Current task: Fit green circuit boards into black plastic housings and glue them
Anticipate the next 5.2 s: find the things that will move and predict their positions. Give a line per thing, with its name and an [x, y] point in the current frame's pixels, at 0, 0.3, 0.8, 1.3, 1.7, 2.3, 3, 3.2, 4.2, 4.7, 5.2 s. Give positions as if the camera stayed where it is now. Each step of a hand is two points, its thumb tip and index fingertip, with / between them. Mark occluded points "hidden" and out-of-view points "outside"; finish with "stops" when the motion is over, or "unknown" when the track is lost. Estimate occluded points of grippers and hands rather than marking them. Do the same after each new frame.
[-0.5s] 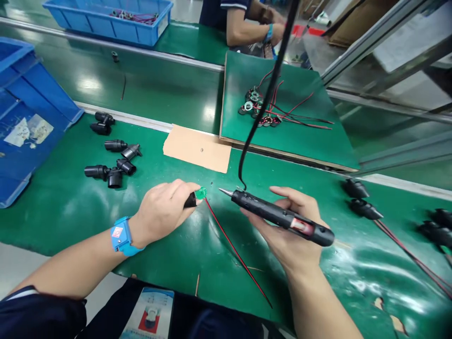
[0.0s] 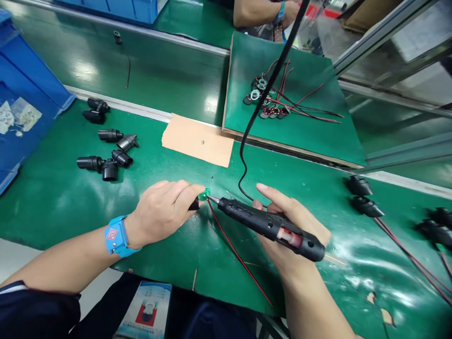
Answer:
black hot glue gun: [267, 225] [264, 224] [262, 222] [225, 163] [225, 160] stops
black plastic housing: [193, 203] [192, 204] [192, 203] [187, 205] [192, 206] [195, 212] [197, 217] [197, 216] [204, 201] stops
round green circuit board with wires: [204, 195] [204, 195] [203, 194] [203, 199] [209, 200] [214, 205] [214, 209] [213, 207] stops
left hand: [201, 201]/[201, 191] [201, 202]/[201, 191] [200, 202]/[200, 191] [198, 206]/[201, 191] [203, 211]/[207, 196] [207, 219]/[203, 218] [209, 218]/[205, 214] [208, 217]/[203, 215] [207, 211]/[216, 193] [211, 218]/[218, 199] [211, 219]/[218, 199]
right hand: [258, 203]/[256, 188] [258, 206]/[253, 190] [258, 209]/[252, 193] [230, 173]/[229, 157] [215, 211]/[210, 213] [228, 213]/[218, 212] [226, 214]/[221, 222] [225, 214]/[220, 222] [227, 216]/[221, 208] [228, 218]/[222, 214] [232, 225]/[219, 214]

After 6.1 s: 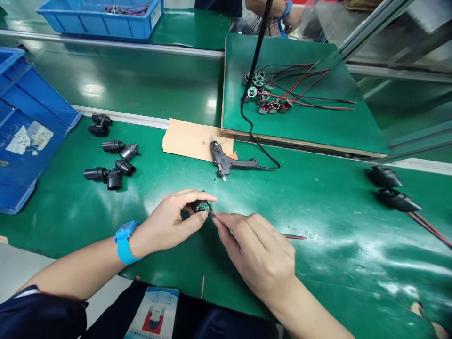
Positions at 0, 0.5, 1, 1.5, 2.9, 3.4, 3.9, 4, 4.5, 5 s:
black plastic housing: [199, 206] [199, 208] [198, 211] [201, 217] [198, 208] [202, 211] stops
round green circuit board with wires: [203, 208] [203, 209] [201, 211] [204, 217] [200, 209] stops
left hand: [205, 213]/[219, 201] [205, 212]/[216, 202] [209, 213]/[218, 207] [217, 241]/[227, 214] [213, 208]/[216, 193] [209, 212]/[222, 204] [204, 215]/[219, 203] [204, 216]/[220, 203] [205, 213]/[218, 209] [208, 212]/[222, 205]
right hand: [221, 220]/[216, 220] [220, 228]/[211, 218] [214, 221]/[216, 214] [220, 227]/[211, 217] [213, 212]/[206, 203] [212, 220]/[215, 211] [214, 225]/[217, 227] [218, 223]/[218, 229] [218, 219]/[220, 219] [210, 218]/[214, 212]

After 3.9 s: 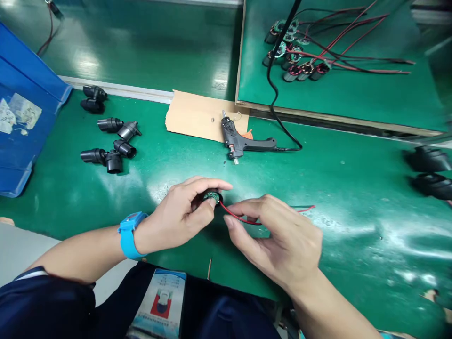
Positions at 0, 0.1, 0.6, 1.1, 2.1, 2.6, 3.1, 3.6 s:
black plastic housing: [209, 198] [209, 198] [206, 198] [209, 197] [213, 199] [214, 195] [204, 188] [355, 178]
round green circuit board with wires: [211, 198] [211, 198] [210, 197] [212, 195] [216, 199] [218, 199] [213, 192] [381, 195]
left hand: [213, 201]/[231, 187] [213, 202]/[232, 188] [215, 199]/[229, 194] [217, 197]/[233, 190] [213, 198]/[235, 189] [207, 201]/[234, 180] [216, 194]/[218, 181] [376, 199]/[355, 170]
right hand: [225, 212]/[229, 214] [230, 210]/[230, 217] [230, 205]/[232, 206] [220, 204]/[226, 198] [220, 207]/[229, 199] [248, 207]/[247, 214] [279, 225]/[269, 221] outside/[446, 287]

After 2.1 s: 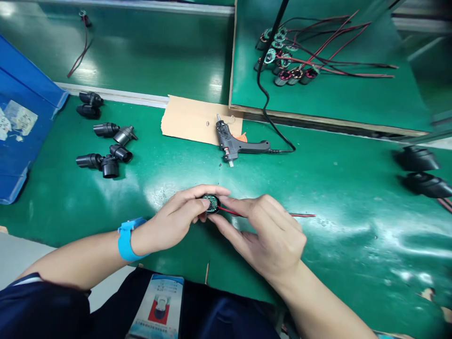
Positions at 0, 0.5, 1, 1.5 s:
black plastic housing: [208, 202] [208, 198] [199, 191] [346, 179]
round green circuit board with wires: [210, 202] [212, 202] [208, 196] [371, 195]
left hand: [208, 201]/[230, 192] [201, 204]/[228, 183] [211, 198]/[213, 184] [367, 200]/[346, 171]
right hand: [215, 210]/[223, 203] [241, 210]/[241, 217] [272, 228]/[263, 223] outside/[439, 286]

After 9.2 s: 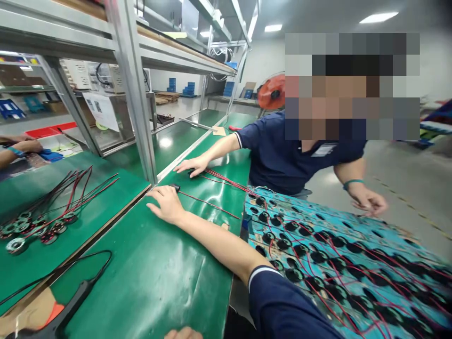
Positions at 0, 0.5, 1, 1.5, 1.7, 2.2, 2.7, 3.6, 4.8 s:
round green circuit board with wires: hidden [74, 216] [89, 223] outside outside outside outside outside outside
right hand: [149, 203]/[150, 193] [76, 229]/[69, 215] [80, 240]/[84, 226] outside outside outside outside outside outside

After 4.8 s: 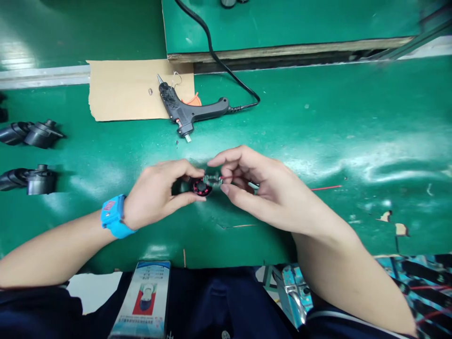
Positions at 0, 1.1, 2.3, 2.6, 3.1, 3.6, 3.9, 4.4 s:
black hot glue gun: [185, 112] [185, 112] [185, 112] [181, 114] [270, 136] [289, 178] [280, 178] [279, 177]
black plastic housing: [188, 186] [193, 190] [178, 193] [147, 187] [134, 181] [139, 182] stops
round green circuit board with wires: [213, 180] [215, 183] [197, 184] [183, 174] [178, 166] [181, 167] stops
left hand: [208, 199]/[203, 177] [205, 192]/[205, 178] [193, 191]/[186, 174] [184, 179]/[176, 164] [184, 178]/[172, 159] [189, 180]/[176, 162] stops
right hand: [223, 188]/[209, 168] [208, 195]/[204, 156] [200, 195]/[216, 177] [215, 117]/[199, 94] [244, 144]/[276, 88] [260, 144]/[264, 120] [264, 145]/[250, 129] [273, 148]/[251, 137]

